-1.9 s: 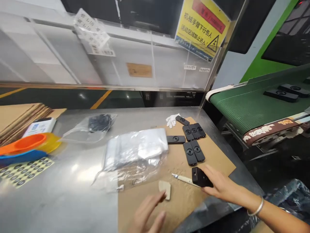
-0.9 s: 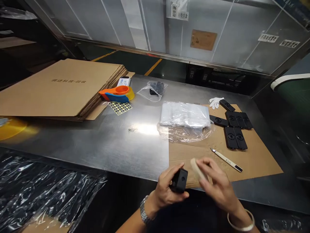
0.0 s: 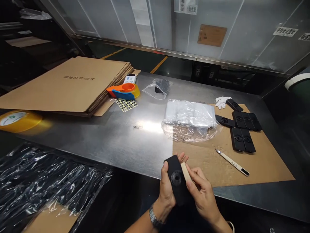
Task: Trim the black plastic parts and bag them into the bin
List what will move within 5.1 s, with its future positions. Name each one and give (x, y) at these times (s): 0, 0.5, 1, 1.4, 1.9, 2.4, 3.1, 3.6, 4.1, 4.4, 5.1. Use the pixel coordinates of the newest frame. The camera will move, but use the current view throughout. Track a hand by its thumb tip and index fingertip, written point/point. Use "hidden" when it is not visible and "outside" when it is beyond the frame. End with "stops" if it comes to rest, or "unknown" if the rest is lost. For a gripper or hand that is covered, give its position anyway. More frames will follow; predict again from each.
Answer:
black rectangular plastic shell: (176, 179) (181, 190) (182, 198) (179, 179) (174, 176) (186, 186) (187, 186) (182, 182) (177, 174) (170, 168) (167, 167)
beige wiping pad: (186, 173) (195, 177) (192, 172) (179, 200) (198, 186) (209, 161) stops
cream-handled utility knife: (233, 163) (233, 163) (233, 163) (233, 163) (233, 163) (233, 163) (233, 163) (226, 159) (215, 185) (187, 209) (183, 209)
left hand: (167, 161)/(178, 156) (177, 161)/(190, 162) (177, 166)/(192, 164) (174, 157)/(182, 157) (168, 155)/(176, 153) (189, 175)/(178, 152) (181, 168)/(198, 179) (178, 166)/(193, 176) (170, 161)/(185, 168) (160, 158)/(178, 163) (157, 158)/(176, 162)
right hand: (187, 183)/(184, 166) (201, 190)/(192, 175) (192, 185)/(183, 170) (184, 213)/(174, 196) (198, 191)/(196, 186) (198, 170)/(197, 157) (194, 172)/(193, 159) (225, 161)/(228, 159) (210, 183)/(207, 177) (186, 212)/(185, 227) (180, 208)/(178, 227)

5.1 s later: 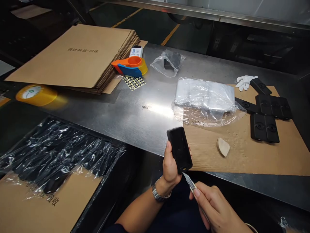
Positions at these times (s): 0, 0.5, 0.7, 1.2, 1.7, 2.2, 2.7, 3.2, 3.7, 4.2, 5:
black rectangular plastic shell: (180, 150) (176, 150) (172, 150) (162, 155) (163, 154) (170, 152) (172, 154) (175, 153) (178, 154) (175, 152) (178, 149)
cream-handled utility knife: (195, 190) (193, 191) (195, 190) (191, 189) (192, 186) (203, 178) (202, 180) (207, 178) (205, 178) (203, 200) (193, 192)
left hand: (169, 139)/(189, 145) (164, 142)/(186, 145) (158, 146)/(180, 144) (145, 163)/(171, 149) (147, 160)/(169, 146) (156, 144)/(177, 143) (157, 146)/(180, 146) (163, 142)/(184, 147) (167, 141)/(187, 149) (162, 150)/(183, 146) (167, 142)/(184, 144)
right hand: (192, 190)/(190, 204) (190, 188)/(188, 204) (192, 190)/(187, 198) (197, 190)/(191, 176) (201, 189)/(192, 171) (205, 183)/(200, 165) (205, 184)/(200, 169) (209, 182)/(203, 170) (206, 180)/(208, 186) (196, 182)/(193, 201) (187, 183)/(184, 186)

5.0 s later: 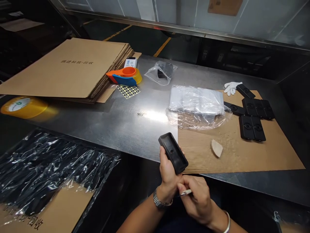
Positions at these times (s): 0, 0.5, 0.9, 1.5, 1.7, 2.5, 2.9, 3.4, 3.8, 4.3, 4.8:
black rectangular plastic shell: (173, 153) (189, 162) (192, 176) (193, 181) (192, 178) (187, 169) (194, 181) (201, 179) (202, 179) stops
cream-handled utility knife: (188, 192) (195, 176) (205, 163) (222, 150) (211, 163) (211, 184) (224, 172) (226, 179) (226, 181) (226, 180) (223, 177)
left hand: (162, 146)/(179, 147) (183, 150)/(194, 159) (190, 156)/(201, 170) (191, 160)/(204, 181) (189, 159)/(202, 174) (183, 154)/(198, 170) (193, 167)/(203, 182) (194, 175)/(197, 187) (195, 176)/(200, 187) (197, 177)/(205, 184) (198, 176)/(207, 178)
right hand: (183, 184)/(180, 188) (186, 181)/(192, 182) (193, 169)/(196, 163) (208, 150)/(206, 152) (202, 163)/(200, 155) (200, 181)/(196, 166) (209, 163)/(202, 159) (209, 171)/(207, 168) (209, 174)/(207, 168) (210, 176)/(208, 169) (208, 180)/(206, 171)

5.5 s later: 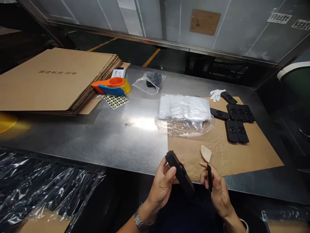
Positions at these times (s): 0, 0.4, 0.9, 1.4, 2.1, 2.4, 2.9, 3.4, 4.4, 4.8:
black rectangular plastic shell: (181, 175) (184, 185) (183, 184) (183, 183) (184, 185) (184, 186) (184, 187) (185, 191) (183, 157) (186, 156)
cream-handled utility knife: (210, 179) (197, 179) (196, 181) (197, 182) (196, 179) (196, 179) (200, 175) (197, 171) (232, 154) (232, 154)
left hand: (176, 167)/(176, 157) (182, 176)/(179, 166) (182, 176)/(178, 166) (182, 176)/(177, 166) (181, 177)/(179, 166) (183, 179)/(180, 168) (182, 178)/(181, 167) (185, 184)/(184, 170) (176, 161)/(185, 164) (185, 164)/(191, 165)
right hand: (212, 178)/(198, 166) (197, 182)/(189, 174) (196, 183)/(190, 173) (197, 184)/(190, 175) (196, 182)/(189, 169) (196, 183)/(190, 169) (197, 176)/(190, 171) (185, 171)/(184, 174) (210, 141)/(207, 137) (187, 128)/(189, 126)

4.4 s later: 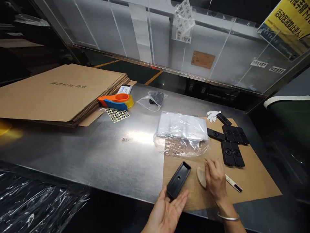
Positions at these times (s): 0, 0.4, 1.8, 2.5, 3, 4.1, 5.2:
black rectangular plastic shell: (179, 180) (183, 179) (183, 179) (189, 190) (188, 183) (179, 179) (149, 181)
small clear plastic bag: hidden hidden (189, 137) (178, 153) (179, 154) (178, 165) (150, 184)
left hand: (171, 185)/(180, 188) (181, 188)/(187, 190) (188, 140)/(189, 146) (172, 163)/(177, 159) (176, 165)/(179, 164) (177, 176)/(182, 169) (145, 186)/(151, 180)
right hand: (207, 163)/(204, 158) (185, 147)/(186, 145) (197, 142)/(194, 144) (196, 192)/(194, 196) (193, 182)/(192, 191) (186, 179)/(184, 180) (188, 175)/(184, 169)

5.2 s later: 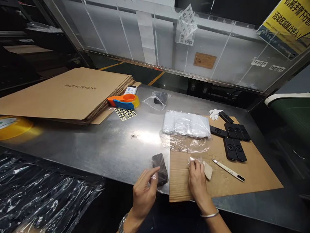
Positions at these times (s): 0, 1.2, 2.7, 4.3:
black rectangular plastic shell: (160, 170) (158, 170) outside hidden
small clear plastic bag: (160, 173) (158, 173) outside hidden
left hand: (156, 175)/(161, 169) (159, 176)/(163, 169) outside (204, 163)/(197, 148)
right hand: (193, 169)/(189, 163) (189, 136)/(188, 129) unknown

